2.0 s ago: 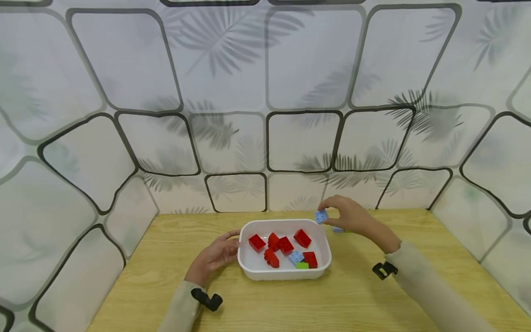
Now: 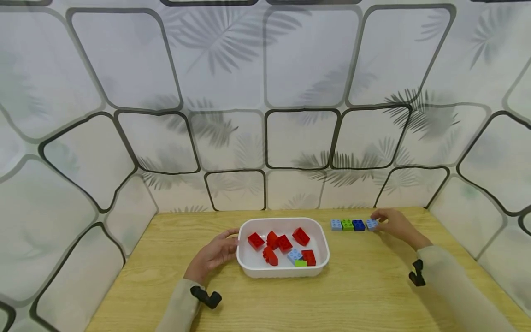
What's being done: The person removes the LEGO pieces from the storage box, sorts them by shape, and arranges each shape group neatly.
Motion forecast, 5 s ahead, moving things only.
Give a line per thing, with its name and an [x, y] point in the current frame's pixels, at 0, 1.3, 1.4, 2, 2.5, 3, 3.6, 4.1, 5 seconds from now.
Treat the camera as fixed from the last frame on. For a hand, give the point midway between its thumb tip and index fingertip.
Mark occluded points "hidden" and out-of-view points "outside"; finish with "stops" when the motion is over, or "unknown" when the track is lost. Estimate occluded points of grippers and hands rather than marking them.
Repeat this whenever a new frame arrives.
light blue square LEGO brick: [295, 255] [295, 255] [295, 255] [295, 255] [295, 255] [295, 255] [293, 254] [293, 252] [295, 244]
right hand: [371, 224] [371, 218] [369, 215] [323, 217] [300, 242] [295, 253] [293, 255] [293, 253] [292, 246]

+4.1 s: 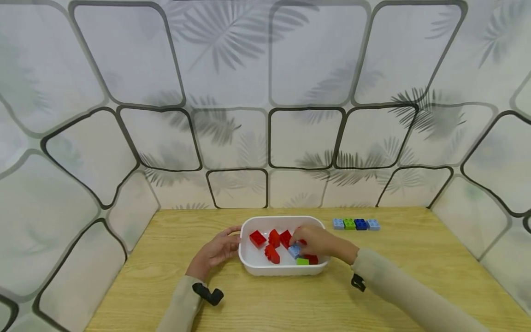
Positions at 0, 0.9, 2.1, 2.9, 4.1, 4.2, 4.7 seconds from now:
light blue square LEGO brick: [295, 250] [297, 242] [359, 209] [390, 214] [386, 224] stops
right hand: [294, 251] [294, 244] [354, 212] [385, 215] [382, 226] stops

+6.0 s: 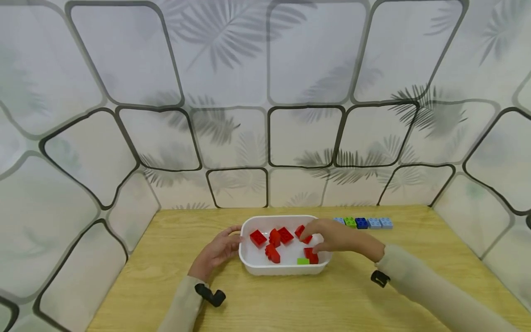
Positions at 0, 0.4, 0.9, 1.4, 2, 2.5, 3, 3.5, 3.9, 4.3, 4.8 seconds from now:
lime green square LEGO brick: [303, 261] [303, 261] [299, 260] [294, 256] [294, 251] [302, 240] [314, 229] [327, 220] [343, 214] [364, 211] [389, 213]
right hand: [307, 247] [305, 256] [298, 259] [292, 256] [293, 252] [301, 241] [314, 230] [328, 220] [343, 214] [363, 211] [387, 212]

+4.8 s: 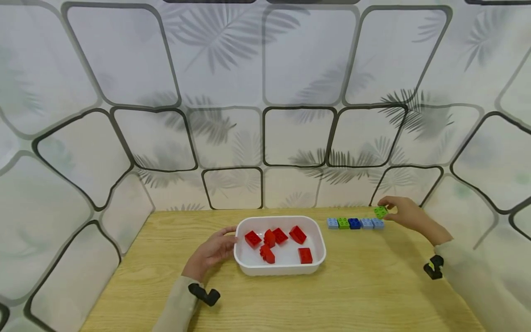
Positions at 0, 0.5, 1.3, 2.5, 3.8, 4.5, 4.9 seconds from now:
lime green square LEGO brick: [381, 212] [392, 217] [388, 221] stops
right hand: [379, 212] [390, 217] [388, 221] [388, 223] [388, 221] [371, 207] [337, 209]

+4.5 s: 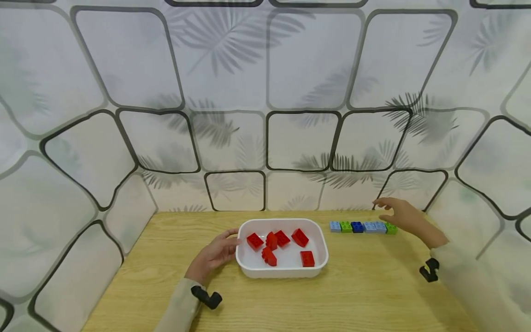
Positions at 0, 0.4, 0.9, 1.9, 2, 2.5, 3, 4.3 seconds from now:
red sloped LEGO brick: [307, 259] [307, 259] [307, 259] [304, 253] [304, 253] [304, 253] [303, 253] [319, 229]
right hand: [375, 211] [340, 212] [313, 237] [304, 254] [303, 254] [302, 256] [300, 257] [316, 231]

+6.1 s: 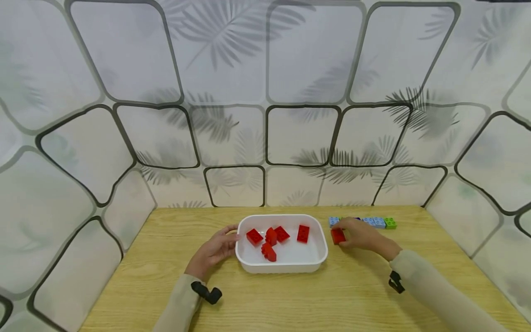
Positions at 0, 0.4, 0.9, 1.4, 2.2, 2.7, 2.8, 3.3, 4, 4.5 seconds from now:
right hand: [335, 237] [334, 237] [334, 239] [334, 236] [318, 221] [282, 233] [277, 236] [267, 250] [266, 250] [270, 245]

